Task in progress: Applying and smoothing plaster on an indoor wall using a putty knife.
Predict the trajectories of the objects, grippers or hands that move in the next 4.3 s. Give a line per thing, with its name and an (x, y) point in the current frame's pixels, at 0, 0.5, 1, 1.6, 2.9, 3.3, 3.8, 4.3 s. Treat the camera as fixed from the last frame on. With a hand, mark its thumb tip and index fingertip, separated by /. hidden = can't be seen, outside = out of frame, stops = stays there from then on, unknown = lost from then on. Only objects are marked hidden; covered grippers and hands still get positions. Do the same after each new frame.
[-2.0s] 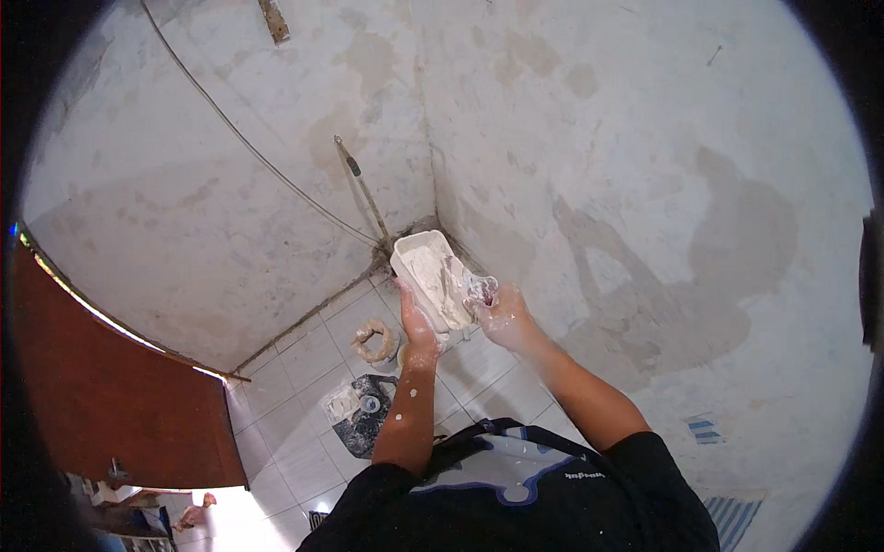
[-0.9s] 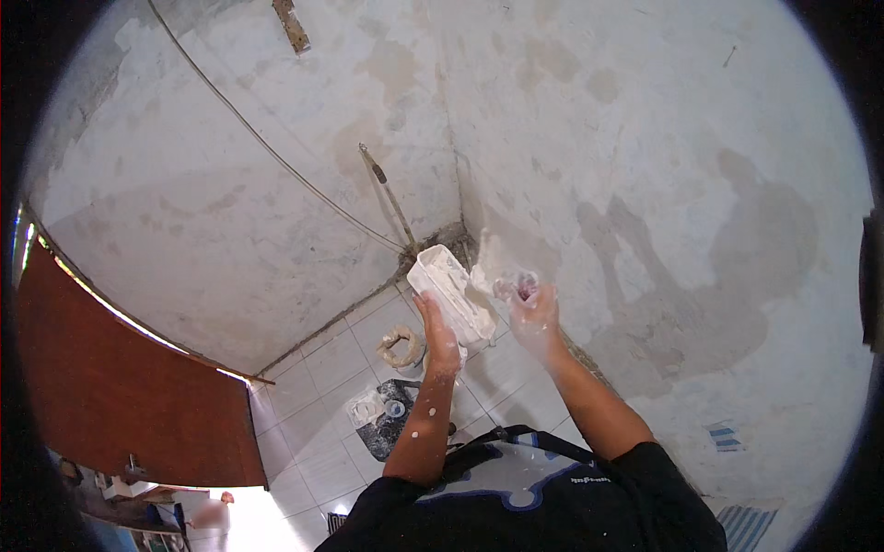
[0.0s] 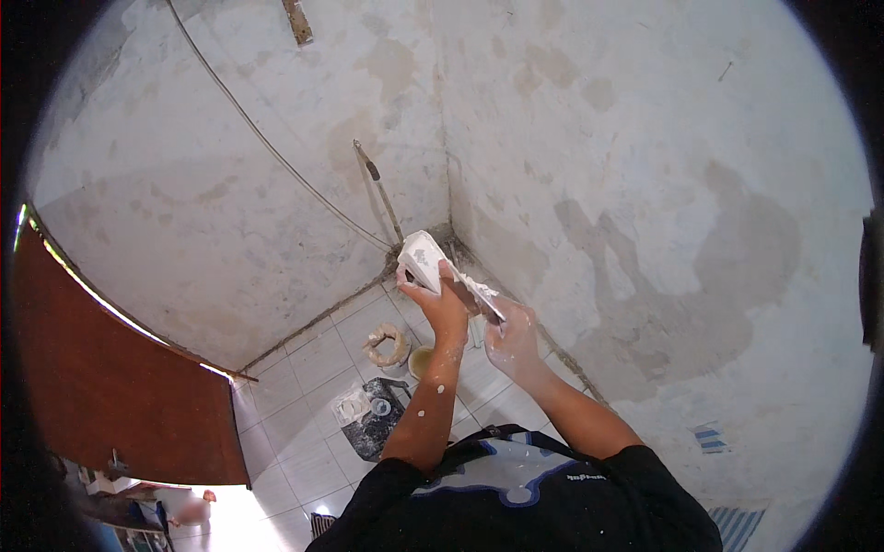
white rectangular plaster tub: (428, 266) (442, 277) (475, 291) (477, 290) (589, 327) (592, 343) (597, 330) (569, 308)
plaster-covered putty knife: (478, 295) (505, 276) (516, 261) (476, 286) (632, 338) (629, 374) (635, 386) (622, 357)
left hand: (443, 266)/(408, 264) (417, 269)/(426, 259) (441, 278)/(467, 266) (444, 276)/(472, 266) (572, 299)/(591, 302) (581, 314)/(598, 323) (592, 303)/(604, 319) (579, 294)/(585, 311)
right hand: (490, 316)/(484, 301) (502, 291)/(498, 282) (520, 272)/(520, 268) (493, 300)/(491, 289) (646, 344)/(643, 337) (637, 378)/(635, 373) (637, 391)/(640, 386) (634, 373)/(640, 374)

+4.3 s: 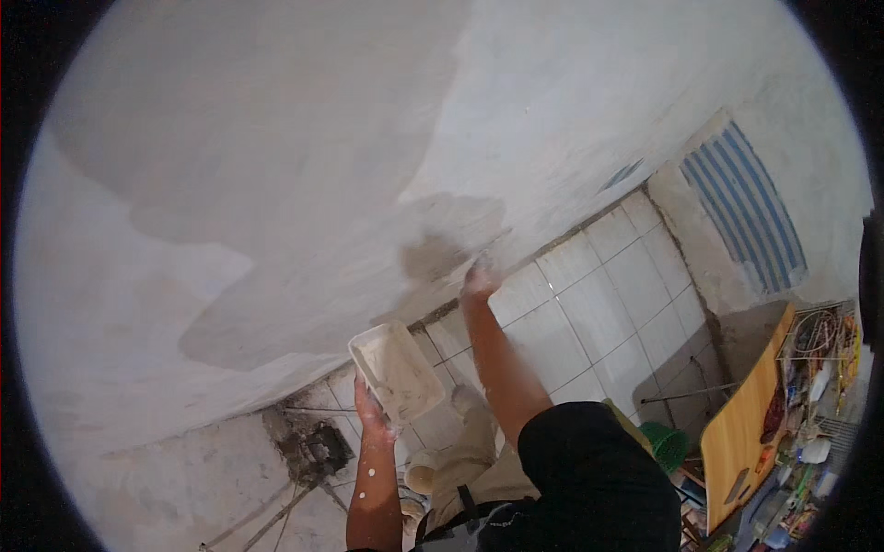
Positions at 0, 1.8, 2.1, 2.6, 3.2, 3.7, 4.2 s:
white rectangular plaster tub: (395, 373) (380, 358) (395, 358) (381, 362) (399, 356) (372, 367) (370, 364)
plaster-covered putty knife: (482, 259) (460, 278) (501, 259) (461, 258) (530, 271) (465, 268) (472, 279)
left hand: (376, 354)/(404, 339) (354, 350)/(376, 337) (356, 351)/(380, 339) (351, 355)/(375, 341) (360, 350)/(384, 335) (343, 361)/(363, 350) (360, 350)/(385, 339)
right hand: (512, 248)/(515, 238) (461, 289)/(464, 277) (501, 265)/(496, 254) (459, 269)/(465, 262) (518, 274)/(515, 270) (456, 268)/(467, 259) (502, 286)/(497, 282)

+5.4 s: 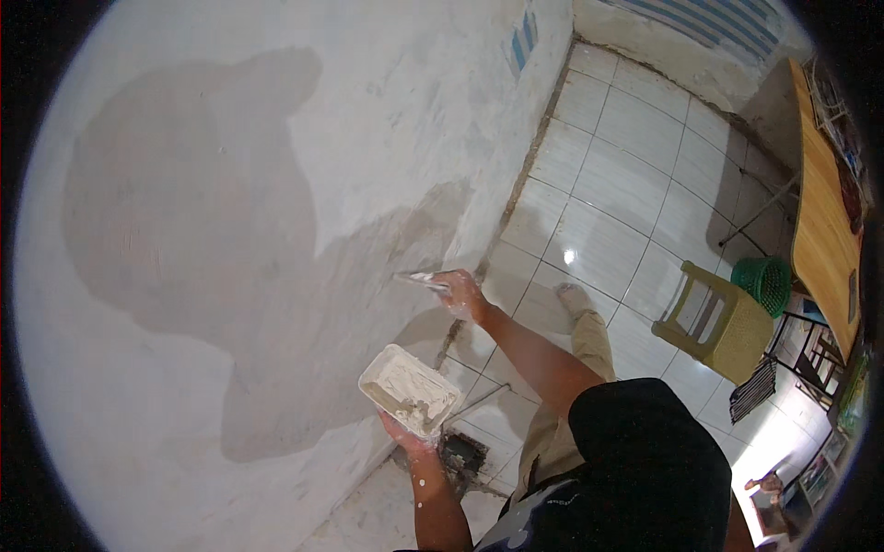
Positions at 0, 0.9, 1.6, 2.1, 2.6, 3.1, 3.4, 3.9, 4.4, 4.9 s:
white rectangular plaster tub: (409, 391) (440, 371) (429, 383) (420, 392) (414, 391) (431, 382) (410, 405) (417, 397) (414, 402) (421, 397)
plaster-covered putty knife: (423, 280) (495, 249) (480, 207) (457, 195) (410, 287) (481, 234) (418, 299) (465, 266) (446, 264) (454, 236)
left hand: (383, 400)/(397, 375) (400, 386)/(418, 363) (397, 392)/(414, 369) (389, 400)/(406, 377) (387, 399)/(403, 375) (402, 392)/(419, 370) (385, 413)/(399, 394) (390, 408)/(405, 387) (389, 414)/(403, 391) (395, 408)/(408, 388)
right hand: (442, 286)/(437, 275) (494, 262)/(493, 254) (498, 199)/(480, 201) (453, 206)/(457, 204) (435, 300)/(417, 288) (487, 245)/(480, 251) (421, 307)/(422, 300) (474, 268)/(469, 266) (460, 263)/(449, 263) (451, 249)/(452, 245)

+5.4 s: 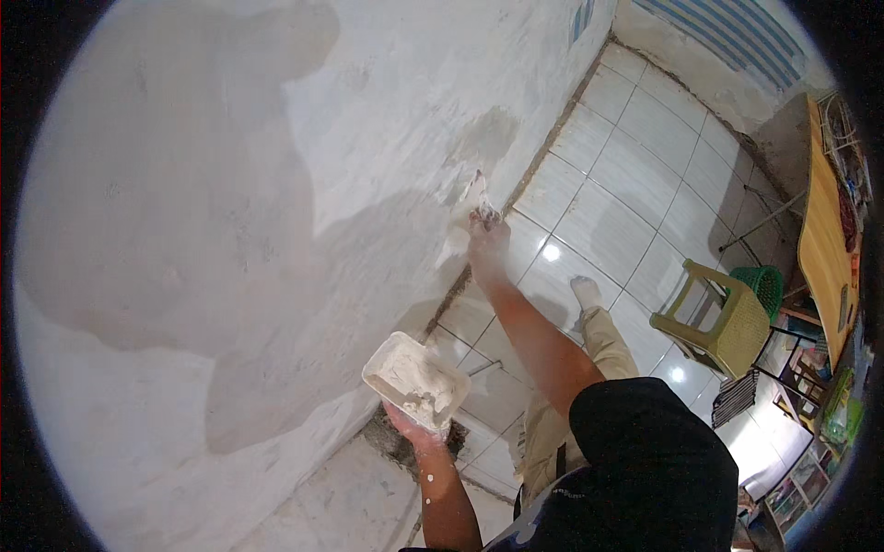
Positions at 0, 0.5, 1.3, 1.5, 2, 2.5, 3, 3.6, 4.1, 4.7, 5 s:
white rectangular plaster tub: (414, 381) (430, 367) (400, 389) (378, 397) (337, 429) (342, 462) (337, 472) (344, 454) (381, 440) (414, 413) (402, 389)
plaster-covered putty knife: (478, 200) (469, 228) (408, 236) (400, 302) (413, 445) (435, 397) (440, 450) (448, 435) (451, 355) (451, 381) (464, 338)
left hand: (391, 398)/(396, 374) (399, 377)/(416, 351) (368, 412)/(377, 378) (339, 422)/(345, 380) (288, 456)/(291, 398) (288, 491)/(291, 419) (285, 500)/(287, 430) (326, 485)/(295, 424) (341, 473)/(327, 406) (364, 436)/(362, 372) (352, 407)/(360, 349)
right hand: (471, 215)/(468, 218) (486, 241)/(478, 231) (414, 243)/(416, 237) (421, 311)/(411, 298) (436, 470)/(436, 443) (477, 418)/(466, 401) (499, 458)/(466, 449) (478, 442)/(469, 428) (481, 354)/(489, 360) (492, 389)/(472, 369) (503, 341)/(486, 318)

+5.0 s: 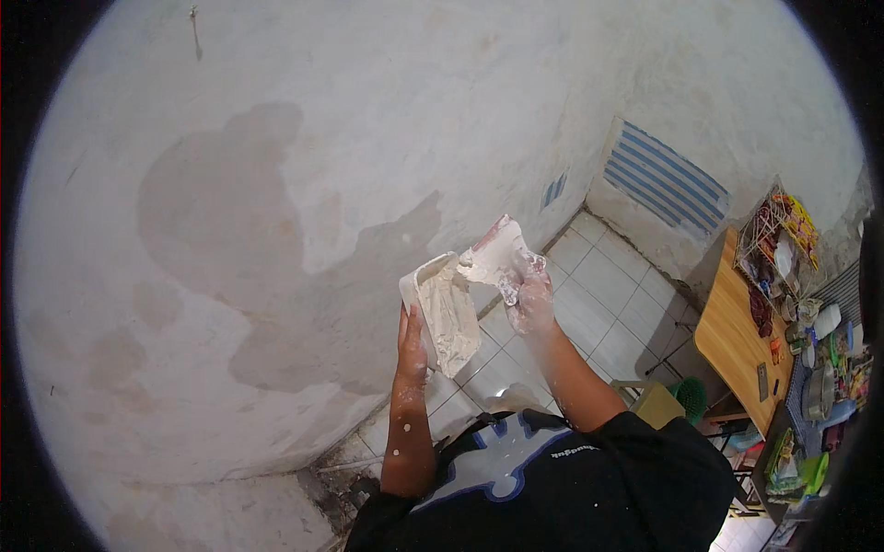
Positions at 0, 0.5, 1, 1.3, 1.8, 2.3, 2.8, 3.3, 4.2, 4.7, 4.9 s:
white rectangular plaster tub: (441, 313) (431, 302) (457, 298) (462, 283) (459, 284) (455, 283) (455, 282) (490, 250) (473, 260) (464, 271) (457, 282)
plaster-covered putty knife: (500, 257) (517, 265) (529, 264) (531, 246) (493, 225) (513, 223) (489, 237) (522, 222) (504, 239) (508, 218) (504, 214)
left hand: (413, 305)/(417, 292) (394, 290)/(422, 279) (428, 281)/(449, 279) (440, 267)/(452, 270) (436, 269)/(445, 274) (432, 271)/(439, 274) (431, 272)/(439, 273) (468, 233)/(476, 236) (448, 247)/(457, 246) (441, 259)/(448, 259) (435, 271)/(439, 272)
right hand: (516, 257)/(511, 247) (532, 261)/(526, 258) (537, 266)/(532, 261) (531, 250)/(528, 247) (490, 233)/(497, 229) (514, 224)/(513, 224) (487, 247)/(490, 236) (509, 235)/(516, 232) (505, 238)/(508, 235) (506, 225)/(507, 226) (500, 222)/(503, 223)

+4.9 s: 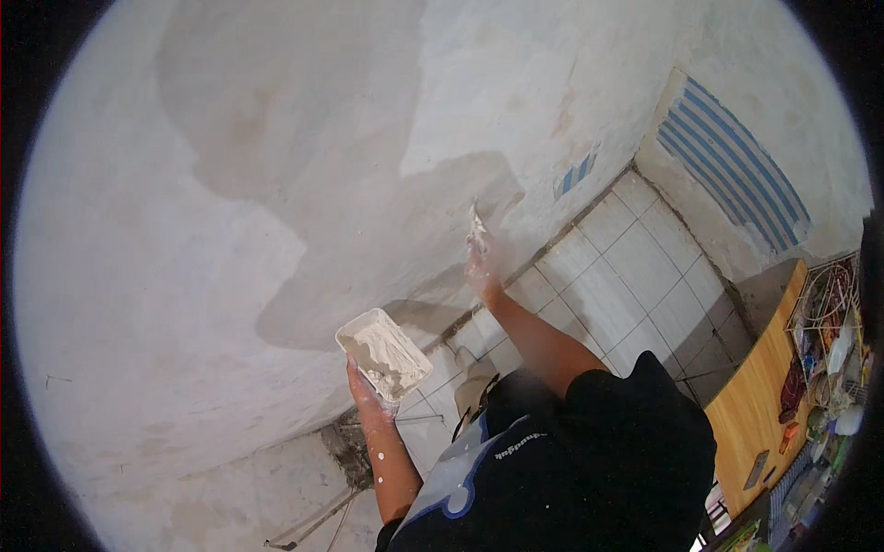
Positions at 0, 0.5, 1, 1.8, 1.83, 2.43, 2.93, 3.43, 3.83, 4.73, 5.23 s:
plaster-covered putty knife: (477, 232) (472, 263) (474, 239) (454, 242) (448, 247) (516, 195) (422, 272) (453, 229) (482, 241) (461, 225) (440, 206)
left hand: (350, 354)/(370, 337) (349, 349)/(371, 330) (348, 356)/(369, 337) (348, 350)/(370, 328) (348, 350)/(369, 328) (345, 351)/(368, 327) (350, 343)/(374, 320) (349, 350)/(371, 323) (348, 347)/(370, 321) (338, 357)/(357, 327) (332, 364)/(348, 329)
right hand: (470, 245)/(474, 245) (476, 275)/(474, 261) (469, 253)/(474, 249) (456, 262)/(459, 243) (453, 274)/(452, 253) (510, 207)/(511, 203) (442, 290)/(435, 273) (455, 261)/(453, 244) (479, 263)/(481, 249) (469, 246)/(469, 238) (456, 229)/(452, 213)

